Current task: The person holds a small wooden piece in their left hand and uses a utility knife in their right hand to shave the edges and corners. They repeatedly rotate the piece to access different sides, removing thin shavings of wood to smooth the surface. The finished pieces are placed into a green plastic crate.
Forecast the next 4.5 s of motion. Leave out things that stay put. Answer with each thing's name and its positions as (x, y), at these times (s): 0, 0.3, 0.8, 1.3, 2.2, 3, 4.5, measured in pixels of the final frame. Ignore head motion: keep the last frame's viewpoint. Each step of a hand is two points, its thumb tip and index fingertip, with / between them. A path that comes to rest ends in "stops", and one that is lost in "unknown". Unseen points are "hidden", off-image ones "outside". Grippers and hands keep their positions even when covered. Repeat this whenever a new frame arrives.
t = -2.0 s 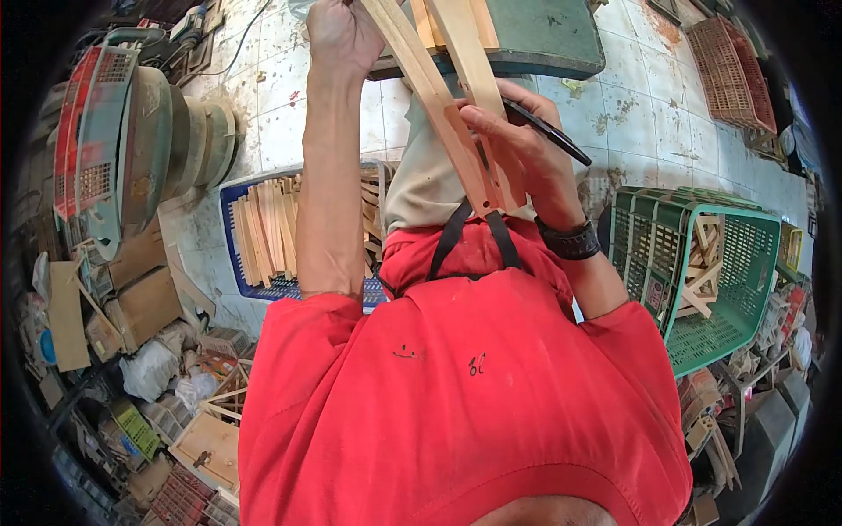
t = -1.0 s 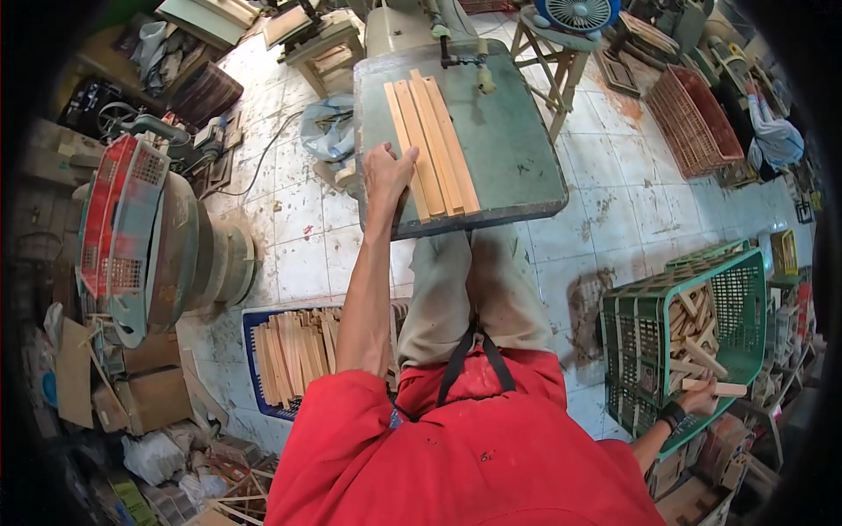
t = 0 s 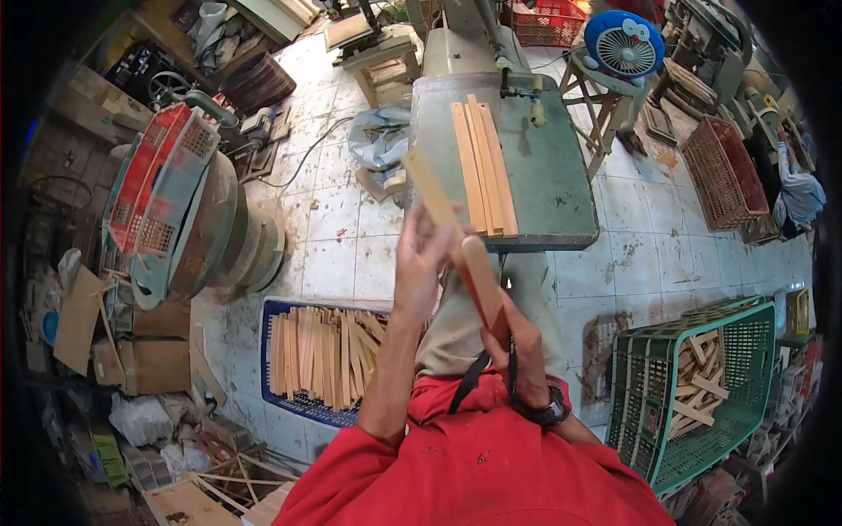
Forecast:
black pen-like tool: (512, 368) (513, 382) (517, 345) (520, 344) (513, 371) (508, 376) (586, 268)
wooden slat with rounded ends: (484, 289) (472, 311) (485, 303) (485, 302) (453, 319) (441, 320) (465, 326)
square-ended wooden slat: (438, 210) (438, 232) (468, 269) (469, 289) (435, 308) (424, 304) (448, 302)
left hand: (448, 223)/(443, 200) (425, 190)/(409, 166) (466, 216)/(461, 183) (481, 256)/(468, 213) (427, 293)/(415, 200) (409, 299)/(412, 196) (472, 301)/(459, 259)
right hand: (487, 328)/(499, 287) (477, 354)/(479, 314) (484, 308)/(477, 291) (484, 309)/(475, 291) (468, 366)/(455, 329) (459, 370)/(450, 334) (514, 251)/(505, 241)

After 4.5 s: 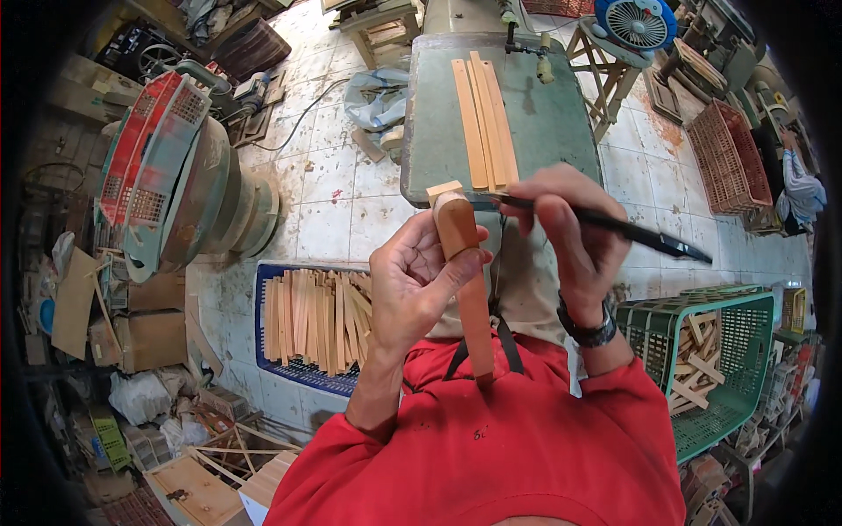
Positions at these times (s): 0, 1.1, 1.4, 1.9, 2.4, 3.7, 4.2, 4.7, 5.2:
black pen-like tool: (605, 224) (587, 151) (567, 141) (518, 114) (575, 104) (614, 280) (506, 318) (480, 339) (505, 342)
wooden slat with rounded ends: (468, 283) (487, 288) (487, 290) (484, 292) (482, 287) (582, 243) (484, 246) (464, 240) (442, 283)
square-ended wooden slat: (451, 256) (472, 286) (471, 288) (470, 292) (468, 283) (478, 244) (459, 245) (444, 243) (429, 280)
left hand: (477, 256)/(464, 211) (498, 244)/(483, 216) (498, 242)/(483, 218) (496, 240)/(481, 217) (492, 240)/(482, 217) (478, 265)/(442, 211) (443, 187)/(433, 140) (434, 211)/(426, 155) (397, 247)/(393, 186)
right hand: (527, 200)/(517, 189) (481, 178)/(481, 170) (460, 189)/(486, 193) (436, 189)/(491, 188) (485, 138)/(502, 157) (594, 243)/(579, 230) (472, 283)/(497, 231) (451, 304)/(481, 242) (455, 325)/(452, 271)

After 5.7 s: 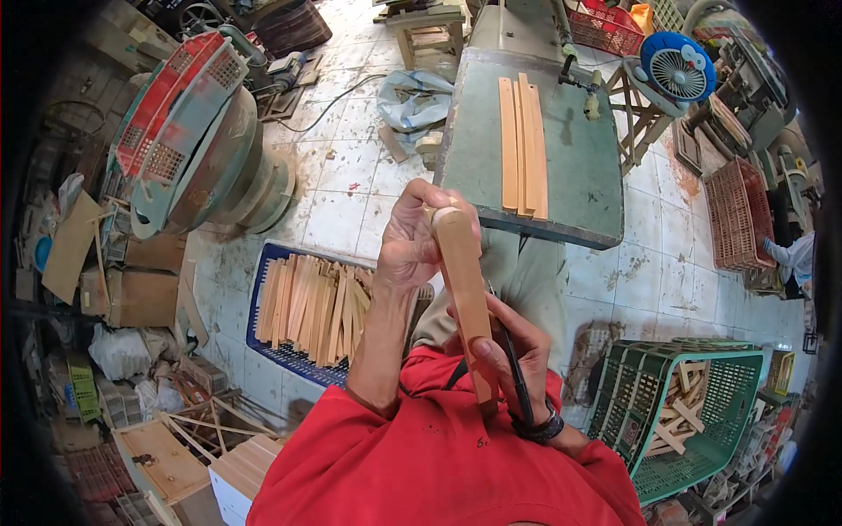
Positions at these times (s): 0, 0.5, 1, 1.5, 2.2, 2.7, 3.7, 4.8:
black pen-like tool: (513, 368) (520, 363) (524, 362) (526, 360) (618, 276) (625, 225) (608, 179) (602, 135)
wooden slat with rounded ends: (467, 300) (472, 296) (474, 292) (482, 290) (484, 277) (491, 296) (492, 303) (487, 306)
square-ended wooden slat: (455, 289) (457, 276) (459, 272) (466, 267) (471, 256) (481, 278) (475, 300) (471, 302)
left hand: (423, 255)/(438, 196) (438, 251)/(465, 160) (444, 275)/(479, 185) (495, 251)/(481, 202) (495, 243)/(485, 187) (508, 262)/(507, 207) (514, 253)/(505, 231) (507, 259)/(502, 223)
right hand: (473, 345)/(476, 292) (482, 341)/(483, 289) (482, 336)/(487, 282) (488, 333)/(490, 282) (595, 255)/(569, 202) (524, 207)/(525, 195) (509, 198)/(515, 189) (533, 160)/(530, 164)

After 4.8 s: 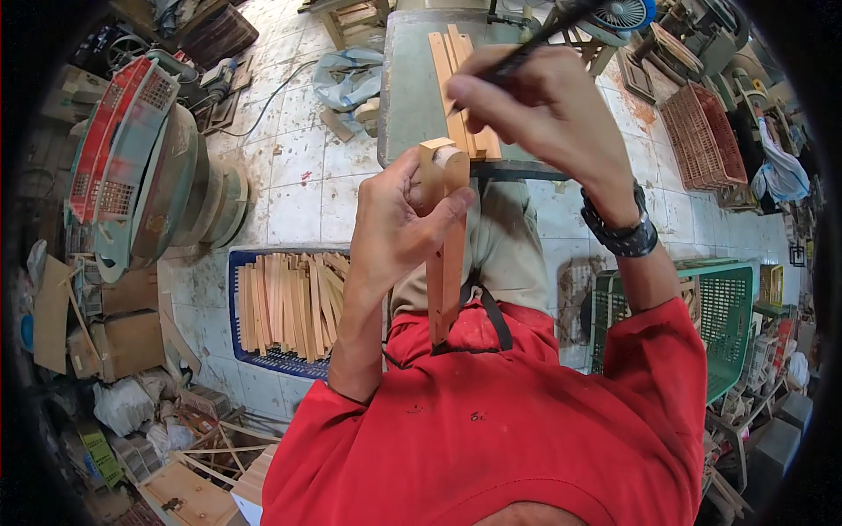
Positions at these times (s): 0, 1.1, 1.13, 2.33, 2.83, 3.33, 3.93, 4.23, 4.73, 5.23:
black pen-like tool: (533, 46) hidden hidden (562, 290) (507, 274) (490, 280) (489, 295) (502, 282) (510, 303) (504, 308)
wooden slat with rounded ends: (453, 250) (648, 269) (666, 280) (566, 239) (471, 207) (460, 212) (453, 208) (442, 214) (428, 231) (421, 233)
square-ended wooden slat: (435, 250) (643, 256) (660, 267) hidden hidden hidden hidden hidden hidden hidden
square-ended wooden slat: (462, 66) (462, 66) (462, 66) (444, 85) (453, 80) (477, 157) (471, 165) (451, 170) (428, 188) (417, 184)
flat wooden slat with a hole: (445, 85) (445, 85) (445, 85) (435, 102) stops
left hand: (463, 196)/(450, 162) (452, 110)/(429, 96) (449, 102)/(422, 89) (426, 75)/(432, 75) (439, 152)/(413, 107) (440, 179)/(424, 114) (436, 187)/(418, 124) (415, 189)/(394, 123) (399, 207)/(381, 132) (390, 216)/(375, 143)
right hand: (463, 82)/(464, 91) (638, 268)/(640, 255) (663, 280)/(669, 266) (548, 249)/(556, 231) (471, 244)/(472, 211) (446, 249)/(456, 208) (444, 253)/(447, 213) (445, 270)/(427, 244) (453, 290)/(428, 269) (445, 300)/(424, 272)

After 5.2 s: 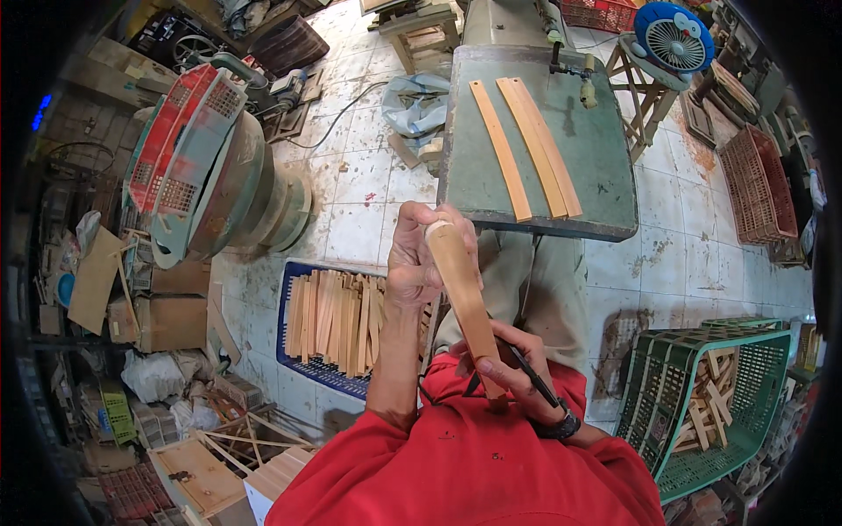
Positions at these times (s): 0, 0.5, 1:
black pen-like tool: (533, 375) (533, 375) (533, 352)
left hand: (436, 285)/(429, 211) (440, 281)/(432, 210) (450, 245)/(439, 189)
right hand: (479, 362)/(465, 329) (481, 363)/(465, 330) (490, 335)/(467, 319)

